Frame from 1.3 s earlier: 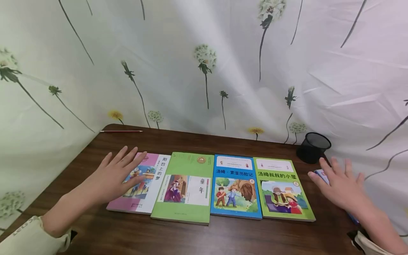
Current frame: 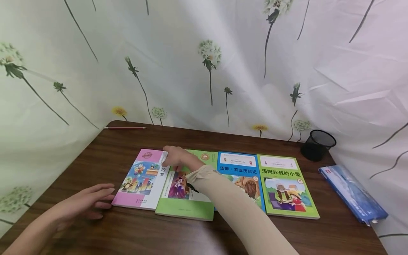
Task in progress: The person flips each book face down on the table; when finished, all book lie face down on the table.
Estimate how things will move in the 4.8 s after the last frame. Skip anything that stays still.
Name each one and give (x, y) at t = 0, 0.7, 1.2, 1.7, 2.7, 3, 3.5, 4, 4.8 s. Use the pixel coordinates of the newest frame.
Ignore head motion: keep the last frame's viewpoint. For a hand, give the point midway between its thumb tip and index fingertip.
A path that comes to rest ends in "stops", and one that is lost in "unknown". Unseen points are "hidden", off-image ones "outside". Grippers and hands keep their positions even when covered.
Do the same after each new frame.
pink book: (142, 178) (142, 178) (142, 178) (142, 178) (141, 177) (136, 175) (133, 173) (135, 172) (141, 176)
left hand: (105, 187) (100, 191) (93, 192) (91, 194) (115, 187) (108, 181) (105, 177) (109, 176) (119, 181)
right hand: (155, 156) (157, 155) (158, 154) (158, 155) (158, 155) (157, 155) (148, 148) (129, 141) (134, 135)

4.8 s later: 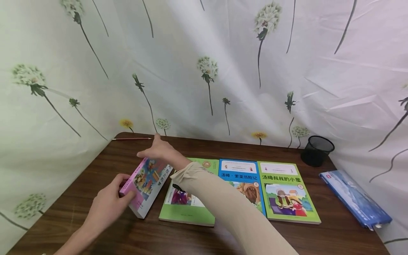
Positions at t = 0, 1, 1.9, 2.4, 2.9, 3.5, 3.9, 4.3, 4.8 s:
pink book: (146, 181) (150, 183) (155, 181) (156, 177) (154, 172) (147, 170) (144, 175) (143, 176) (145, 183)
left hand: (125, 185) (133, 188) (145, 186) (137, 185) (133, 188) (116, 183) (110, 184) (109, 184) (106, 184)
right hand: (140, 143) (151, 142) (157, 143) (162, 135) (163, 133) (162, 137) (160, 142) (160, 144) (160, 148)

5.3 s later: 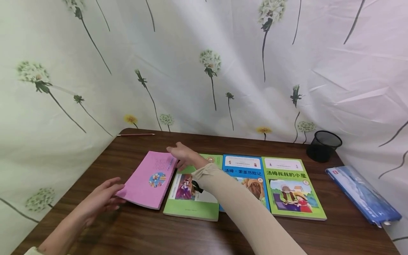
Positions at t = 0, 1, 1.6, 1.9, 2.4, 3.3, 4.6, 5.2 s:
left hand: (113, 181) (115, 183) (118, 184) (118, 183) (120, 182) (124, 182) (149, 203) (149, 200)
right hand: (164, 146) (165, 147) (166, 148) (166, 148) (165, 149) (178, 149) (203, 156) (204, 158)

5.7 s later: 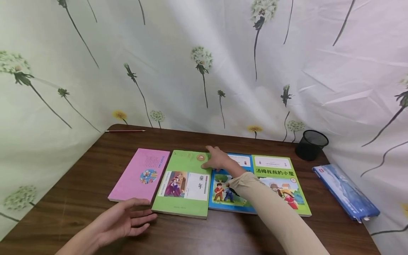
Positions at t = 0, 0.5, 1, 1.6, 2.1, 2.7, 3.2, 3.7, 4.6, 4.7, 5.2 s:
thick green book with white band (童年): (184, 183) (184, 183) (184, 181) (185, 180) (185, 177) (182, 176) (180, 176) stops
left hand: (138, 201) (136, 200) (141, 196) (148, 191) (158, 186) (153, 183) (151, 181) (147, 177) (149, 175) (150, 175) (152, 173)
right hand: (195, 155) (195, 154) (196, 153) (196, 153) (197, 151) (195, 152) (194, 152) (190, 152) (168, 136) (166, 138) (163, 132)

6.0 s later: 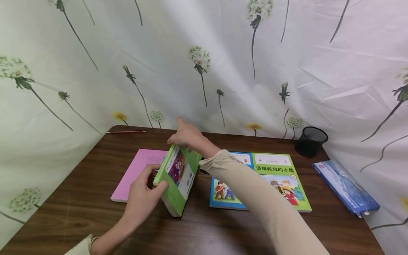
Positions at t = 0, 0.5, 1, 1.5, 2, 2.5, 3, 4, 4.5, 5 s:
thick green book with white band (童年): (179, 174) (183, 175) (186, 176) (192, 175) (197, 169) (196, 164) (195, 164) (191, 174) (188, 176) (186, 179)
left hand: (157, 175) (163, 179) (171, 179) (180, 180) (174, 189) (169, 187) (161, 183) (156, 184) (151, 183) (149, 187)
right hand: (165, 130) (173, 130) (180, 128) (186, 126) (196, 129) (203, 128) (206, 132) (205, 138) (202, 141) (199, 145)

